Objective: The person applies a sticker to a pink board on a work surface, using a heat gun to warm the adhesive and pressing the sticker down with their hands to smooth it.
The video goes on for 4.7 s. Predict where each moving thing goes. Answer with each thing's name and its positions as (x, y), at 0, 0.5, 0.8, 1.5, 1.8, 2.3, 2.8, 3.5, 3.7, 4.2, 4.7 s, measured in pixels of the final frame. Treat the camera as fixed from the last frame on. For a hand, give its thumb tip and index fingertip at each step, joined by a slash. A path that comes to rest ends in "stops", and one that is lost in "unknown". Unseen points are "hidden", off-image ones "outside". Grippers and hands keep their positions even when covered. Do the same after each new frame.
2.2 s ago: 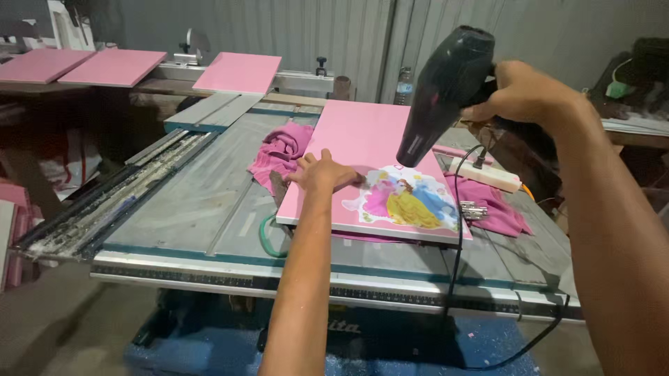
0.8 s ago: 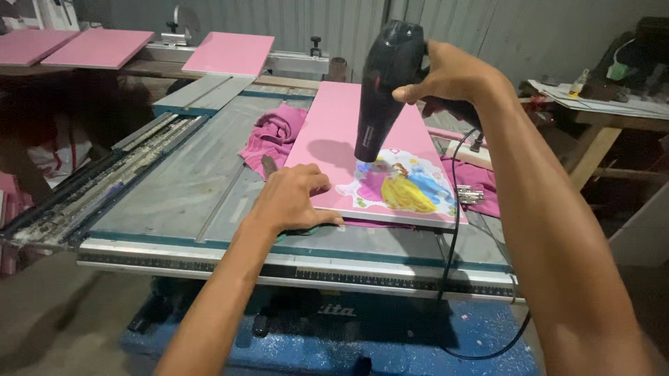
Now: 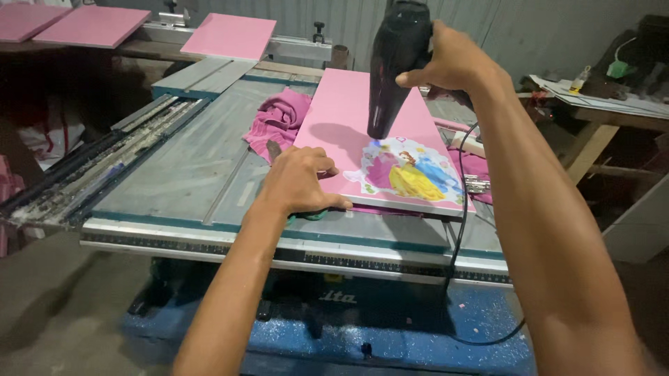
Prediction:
black hair dryer: (398, 61) (397, 65) (398, 63) (403, 67) (406, 56) (399, 61) (412, 60) (407, 63) stops
right hand: (402, 83)/(420, 48) (403, 81)/(414, 56) (404, 81)/(414, 51) (408, 85)/(419, 64) (408, 79)/(426, 39) (404, 79)/(415, 49) (413, 80)/(426, 54) (409, 80)/(424, 60) (409, 78)/(422, 61) (409, 78)/(421, 55) (409, 78)/(422, 54)

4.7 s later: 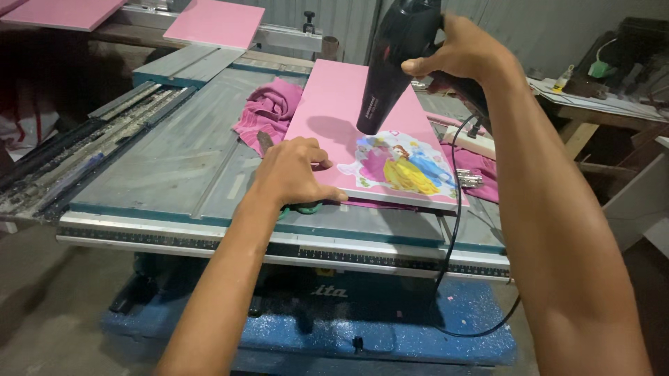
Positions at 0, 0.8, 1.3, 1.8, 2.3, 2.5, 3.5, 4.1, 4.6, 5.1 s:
black hair dryer: (401, 52) (399, 52) (401, 55) (400, 52) (405, 49) (404, 54) (412, 54) (413, 52) (457, 37) (478, 29)
left hand: (345, 200)/(328, 167) (345, 201)/(327, 167) (344, 200)/(328, 167) (344, 199)/(326, 167) (346, 199)/(328, 167) (345, 199)/(328, 167) (280, 131)/(279, 146) (311, 147)/(323, 129) (375, 136)/(326, 120) (347, 150)/(325, 116)
right hand: (406, 69)/(419, 46) (406, 71)/(421, 46) (407, 75)/(416, 47) (409, 73)/(414, 22) (416, 69)/(423, 19) (415, 74)/(421, 39) (423, 72)/(429, 14) (420, 73)/(427, 37) (458, 49)/outside (494, 29)/outside

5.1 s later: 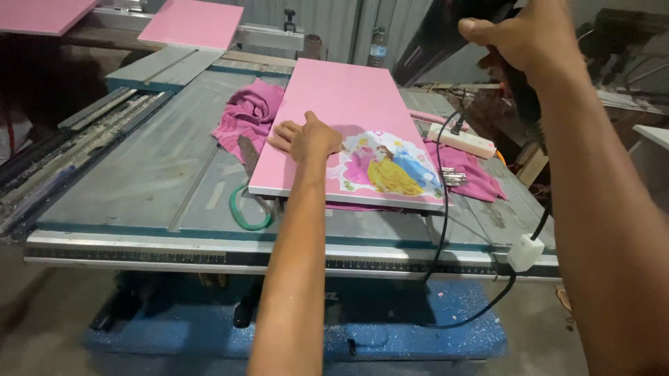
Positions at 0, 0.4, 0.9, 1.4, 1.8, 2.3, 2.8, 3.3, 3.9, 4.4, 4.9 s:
black hair dryer: (452, 25) (460, 26) (392, 40) (398, 51) (398, 48) (395, 50) (390, 48) (386, 50) (384, 49) stops
left hand: (329, 151)/(305, 116) (328, 144)/(307, 115) (259, 166)/(254, 148) (269, 192)/(258, 147) stops
right hand: (468, 25)/outside (464, 36)/outside (390, 64)/(416, 19) (389, 72)/(424, 38) (389, 70)/(423, 41) (387, 72)/(423, 31) (386, 69)/(414, 35) (383, 71)/(409, 42) (380, 68)/(403, 34) (379, 67)/(404, 35) (379, 71)/(398, 41)

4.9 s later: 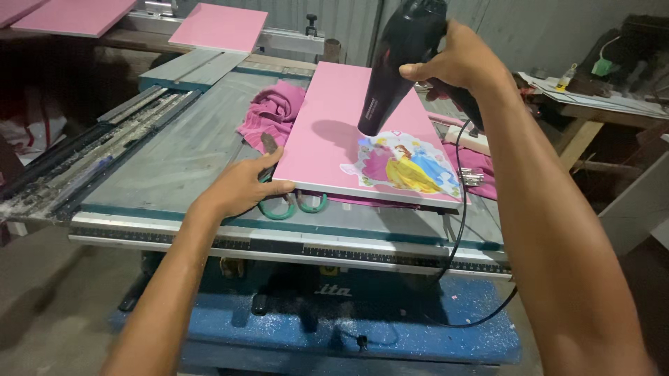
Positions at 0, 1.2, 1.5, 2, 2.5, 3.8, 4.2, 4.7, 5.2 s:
left hand: (291, 186)/(282, 147) (291, 186)/(282, 147) (292, 184)/(282, 145) (292, 184)/(282, 147) (292, 184)/(282, 147) (291, 184)/(283, 146) (292, 184)/(282, 147) (307, 181)/(293, 149) (307, 187)/(289, 145)
right hand: (404, 73)/(423, 44) (406, 77)/(424, 54) (410, 78)/(425, 52) (410, 80)/(425, 55) (407, 81)/(424, 59) (405, 85)/(421, 58) (403, 78)/(423, 57) (405, 79)/(425, 51) (407, 86)/(422, 57)

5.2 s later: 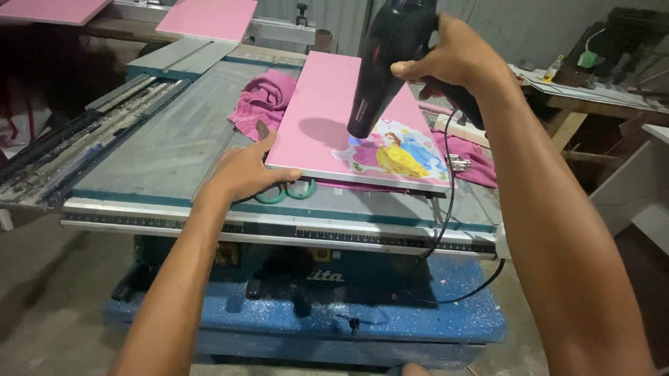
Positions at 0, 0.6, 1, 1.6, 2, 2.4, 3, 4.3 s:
black hair dryer: (394, 54) (394, 54) (391, 54) (382, 54) (381, 55) (382, 57) (393, 60) (404, 67)
right hand: (396, 72)/(410, 44) (396, 73)/(411, 45) (392, 75)/(405, 46) (387, 73)/(400, 43) (388, 75)/(403, 38) (389, 77)/(400, 40) (399, 79)/(412, 39) (411, 85)/(417, 47)

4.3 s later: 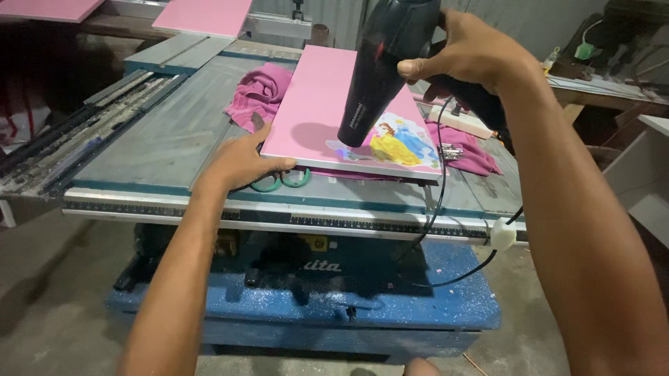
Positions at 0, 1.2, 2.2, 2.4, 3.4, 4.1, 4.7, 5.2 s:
black hair dryer: (394, 56) (406, 61) (420, 61) (423, 61) (439, 61) (434, 62) stops
left hand: (293, 163)/(277, 124) (292, 162)/(273, 122) (293, 163)/(275, 121) (293, 163)/(272, 122) (293, 163)/(272, 122) (425, 235)/(415, 230) (401, 202)/(391, 212) (291, 161)/(264, 128)
right hand: (401, 74)/(407, 37) (414, 77)/(420, 37) (430, 78)/(434, 44) (434, 79)/(440, 38) (449, 79)/(458, 48) (442, 80)/(454, 44) (445, 85)/(458, 55) (440, 85)/(452, 52)

